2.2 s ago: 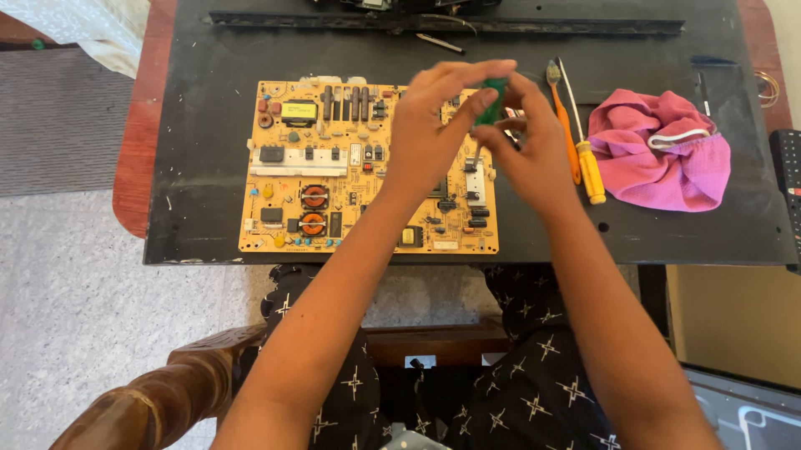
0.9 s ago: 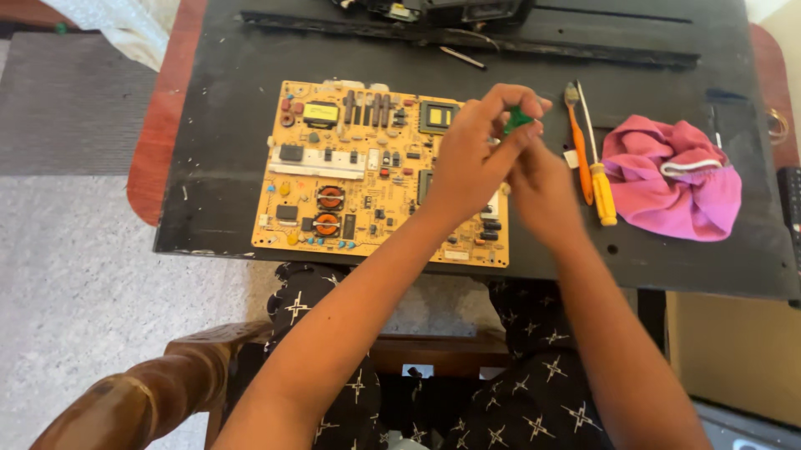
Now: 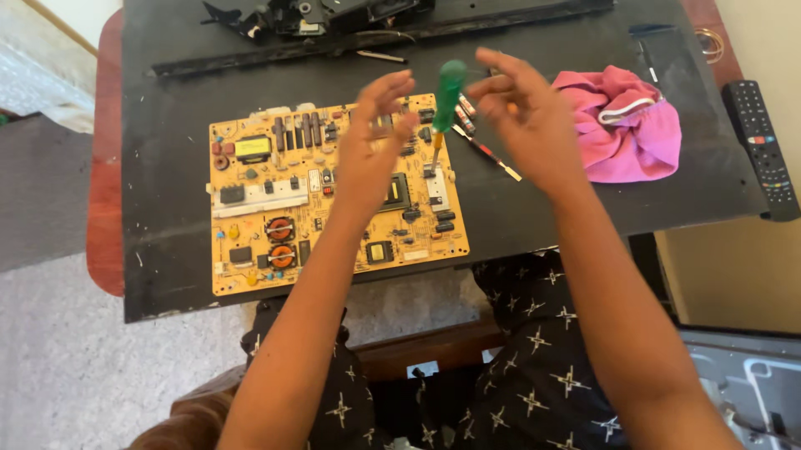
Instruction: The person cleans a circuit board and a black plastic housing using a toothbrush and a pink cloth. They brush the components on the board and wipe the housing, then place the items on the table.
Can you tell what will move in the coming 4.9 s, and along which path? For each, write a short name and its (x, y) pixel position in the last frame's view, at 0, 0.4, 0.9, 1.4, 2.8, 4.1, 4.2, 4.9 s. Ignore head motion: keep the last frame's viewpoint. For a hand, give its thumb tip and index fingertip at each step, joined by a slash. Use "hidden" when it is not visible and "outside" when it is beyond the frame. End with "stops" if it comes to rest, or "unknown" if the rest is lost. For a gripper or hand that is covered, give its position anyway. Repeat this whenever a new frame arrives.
green-handled screwdriver: (443, 117) (457, 111) (577, 121) (573, 130) stops
left hand: (416, 117)/(406, 84) (444, 128)/(440, 93) (271, 128)/(258, 109) (250, 183)/(216, 166) (403, 165)/(401, 147) (227, 186)/(202, 172) (236, 199)/(202, 188) (229, 192)/(206, 182)
right hand: (471, 102)/(471, 57) (458, 123)/(457, 82) (571, 127)/(578, 108) (471, 160)/(476, 147) outside (586, 64)/(572, 47) (493, 122)/(485, 106) (437, 178)/(450, 158)

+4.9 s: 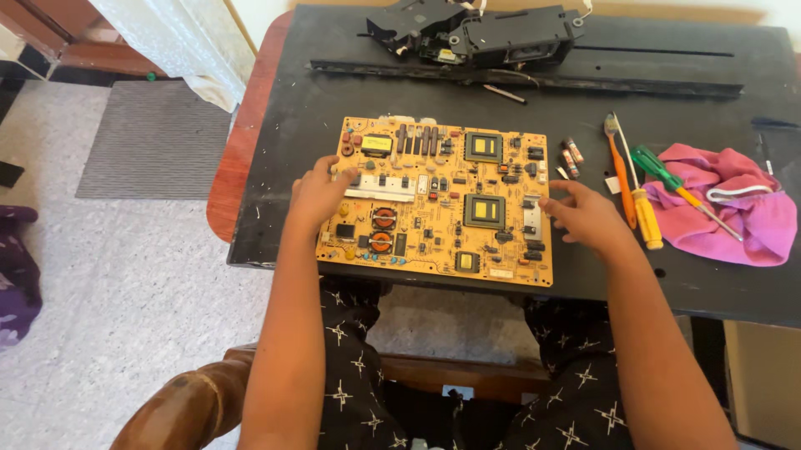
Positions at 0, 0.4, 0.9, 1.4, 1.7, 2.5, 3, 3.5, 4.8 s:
yellow circuit board: (438, 199) (441, 185) (491, 182) (732, 326) outside (730, 357) (655, 329) hidden hidden
left hand: (354, 170)/(333, 158) (324, 144)/(342, 148) (307, 135)/(338, 123) (404, 154)/(433, 139) (405, 148)/(428, 133) (349, 133)/(383, 126) (344, 132)/(391, 134) (372, 131)/(411, 144) (409, 135)/(434, 136)
right hand: (543, 201)/(555, 186) (550, 192)/(558, 180) (619, 228)/(618, 189) outside outside (741, 382)/(769, 378) (652, 334)/(676, 328) (624, 286)/(626, 272) (571, 176)/(575, 162)

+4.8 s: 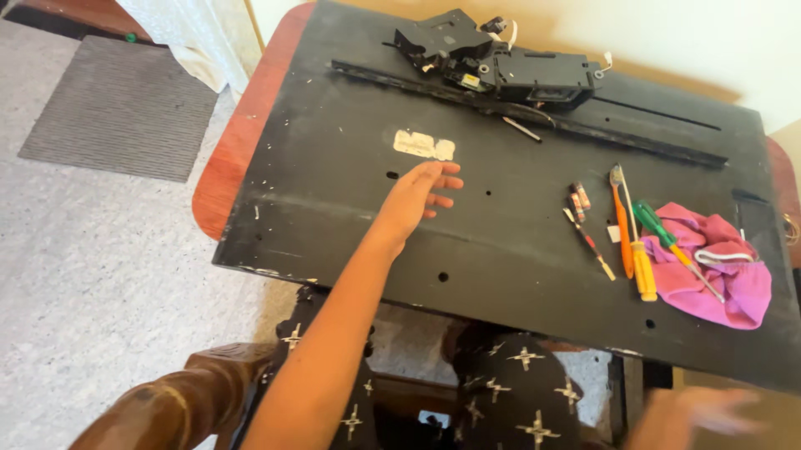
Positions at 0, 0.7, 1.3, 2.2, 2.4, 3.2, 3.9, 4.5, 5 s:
black rectangular plastic housing: (542, 74) (542, 74) (547, 79) (509, 189) (499, 178) (503, 208) (479, 205) (484, 204) (490, 204)
left hand: (435, 166)/(455, 170) (443, 162)/(453, 158) (463, 166)/(474, 165) (477, 163)/(501, 182) (489, 181)/(482, 161) (412, 155)/(428, 156) (426, 162)/(407, 154) (427, 158)/(408, 147) (440, 223)/(430, 163)
right hand: (569, 226)/(572, 212) (565, 95)/(573, 75) (535, 109)/(518, 55) (494, 220)/(465, 206) (523, 224)/(522, 180) (574, 191)/(551, 199) (534, 206)/(538, 202) (547, 204)/(555, 200) (624, 253)/(646, 251)

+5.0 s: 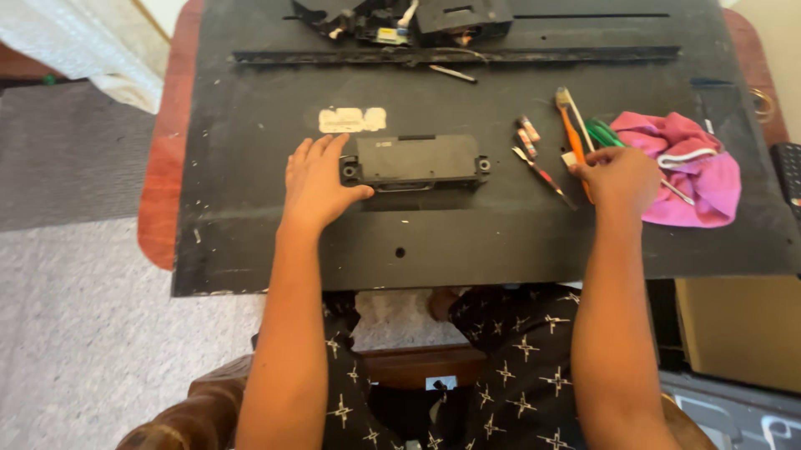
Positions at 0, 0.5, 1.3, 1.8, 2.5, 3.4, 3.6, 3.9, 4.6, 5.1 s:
orange toothbrush: (576, 143) (548, 130) (388, 194) (390, 180) (445, 190) (460, 194) (516, 187) (541, 184) (419, 190) (405, 199)
right hand: (573, 173)/(595, 164) (556, 174)/(562, 159) (407, 217)/(393, 183) (409, 206)/(396, 174) (464, 210)/(458, 185) (480, 214)/(471, 189) (534, 202)/(527, 179) (557, 203)/(550, 181) (446, 221)/(431, 188) (439, 228)/(418, 196)

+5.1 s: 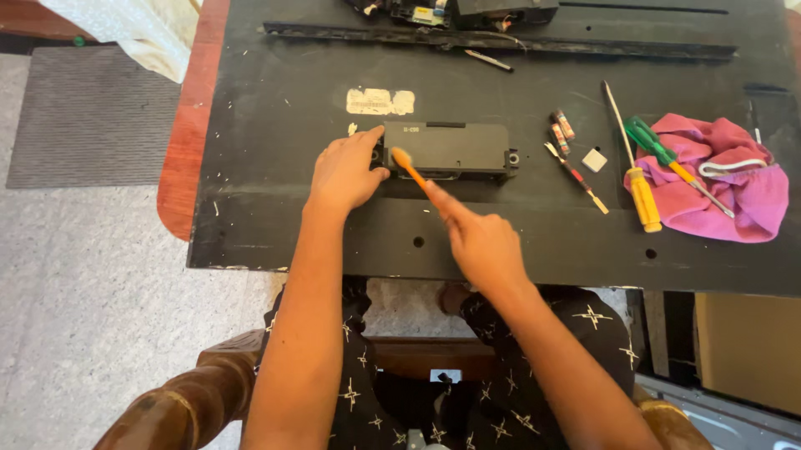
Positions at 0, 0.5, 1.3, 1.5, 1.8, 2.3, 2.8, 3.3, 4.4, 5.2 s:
green-handled screwdriver: (677, 167) (677, 167) (677, 167) (677, 167) (677, 167) (677, 167) (677, 167) (677, 167) (670, 157) (609, 142)
orange toothbrush: (431, 190) (431, 165) (468, 180) (506, 182) (467, 193) (445, 197) (428, 180) (535, 145) (530, 152) (530, 152)
right hand: (462, 223)/(443, 187) (455, 190)/(442, 160) (488, 213)/(476, 179) (516, 195)/(508, 167) (488, 208)/(486, 182) (462, 221)/(455, 192) (441, 203)/(431, 173) (538, 160)/(545, 140) (662, 163)/(675, 150) (598, 140)/(611, 125)

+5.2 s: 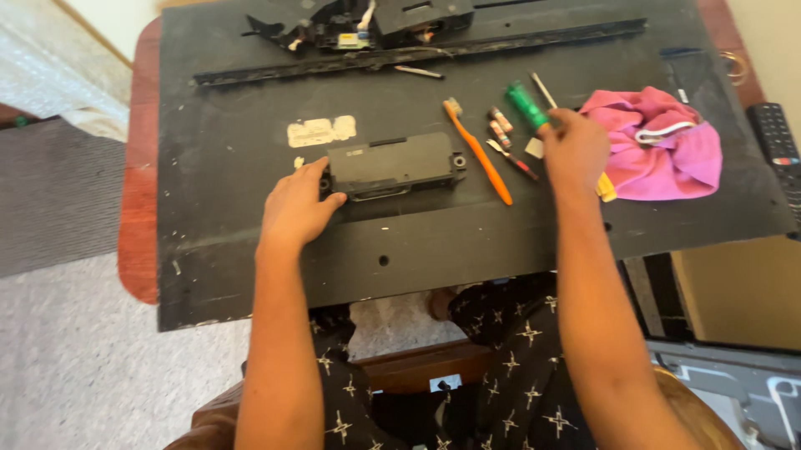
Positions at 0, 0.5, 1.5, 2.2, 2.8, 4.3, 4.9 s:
green-handled screwdriver: (548, 132) (532, 140) (532, 140) (532, 140) (532, 140) (532, 140) hidden
pink cloth: (650, 143) (643, 139) (394, 162) (353, 163) (357, 186) (460, 174) (460, 155)
left hand: (342, 199)/(321, 159) (344, 194)/(322, 159) (401, 150)/(366, 109) (341, 135)/(351, 116) (354, 159)/(333, 130) (401, 202)/(381, 139) (396, 198)/(358, 130)
right hand: (541, 131)/(550, 114) (636, 142)/(672, 109) (429, 172)/(410, 148) (351, 221)/(370, 151) (380, 206)/(359, 149) (468, 174)/(445, 134) (482, 146)/(455, 99)

